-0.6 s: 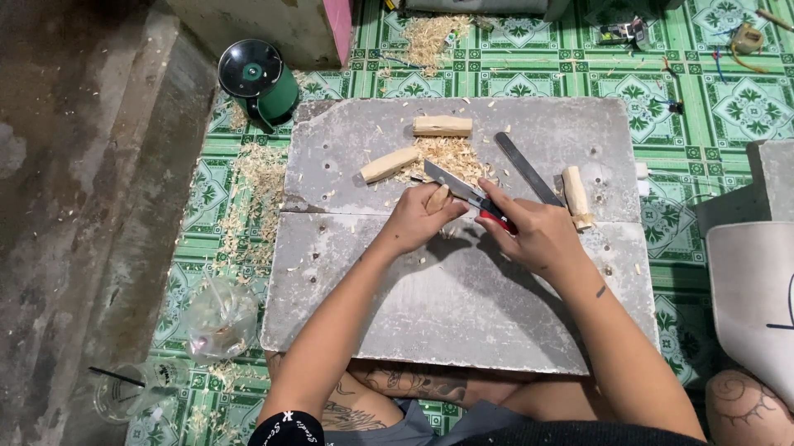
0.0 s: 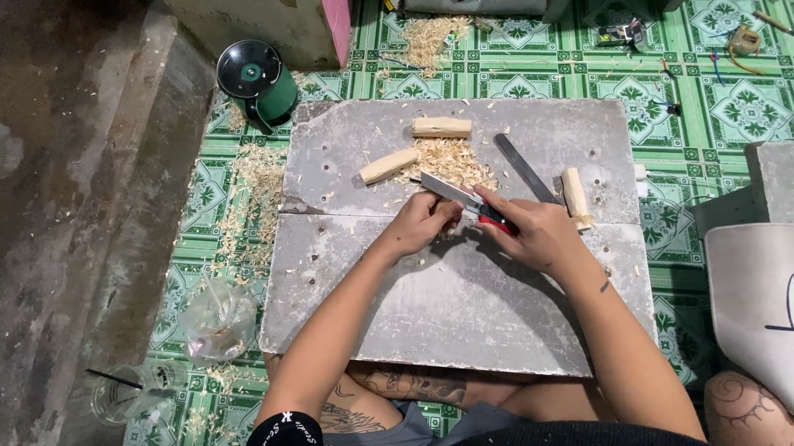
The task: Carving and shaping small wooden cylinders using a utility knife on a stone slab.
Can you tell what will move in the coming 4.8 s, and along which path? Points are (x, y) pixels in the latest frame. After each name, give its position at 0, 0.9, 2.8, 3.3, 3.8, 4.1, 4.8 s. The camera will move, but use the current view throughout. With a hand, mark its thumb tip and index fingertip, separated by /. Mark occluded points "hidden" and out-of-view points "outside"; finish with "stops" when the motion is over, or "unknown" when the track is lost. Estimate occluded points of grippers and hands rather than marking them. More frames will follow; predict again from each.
red and black utility knife: (473, 204) (468, 211) (518, 188) (516, 186) (514, 186) (511, 178) (493, 189)
small tapered wooden piece: (439, 206) (441, 213) (479, 200) (477, 201) (483, 198) (482, 196) (455, 200)
left hand: (456, 202)/(449, 221) (478, 218)/(445, 226) unknown
right hand: (482, 225)/(475, 192) (477, 230)/(468, 197) (495, 191)/(499, 186) (493, 192)/(497, 187) (493, 192)/(498, 187) (490, 189)/(496, 180) (492, 207)/(495, 182)

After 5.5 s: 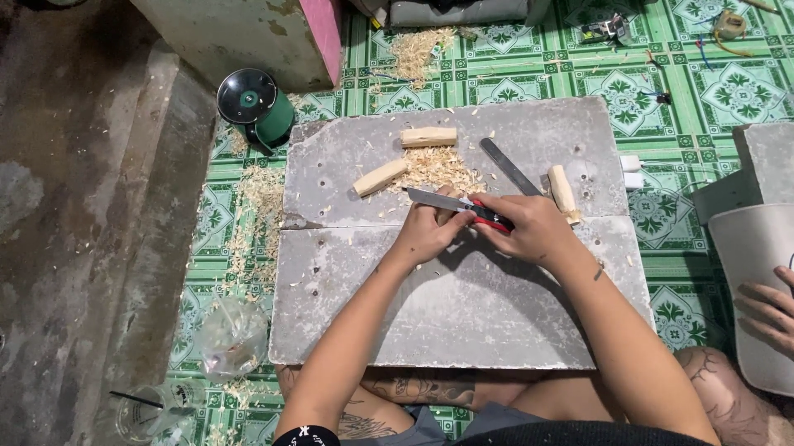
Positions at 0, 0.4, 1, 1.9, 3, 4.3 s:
left hand: (473, 215)/(449, 223) (472, 211)/(446, 221) (459, 201)/(440, 224) (476, 217)/(445, 224) stops

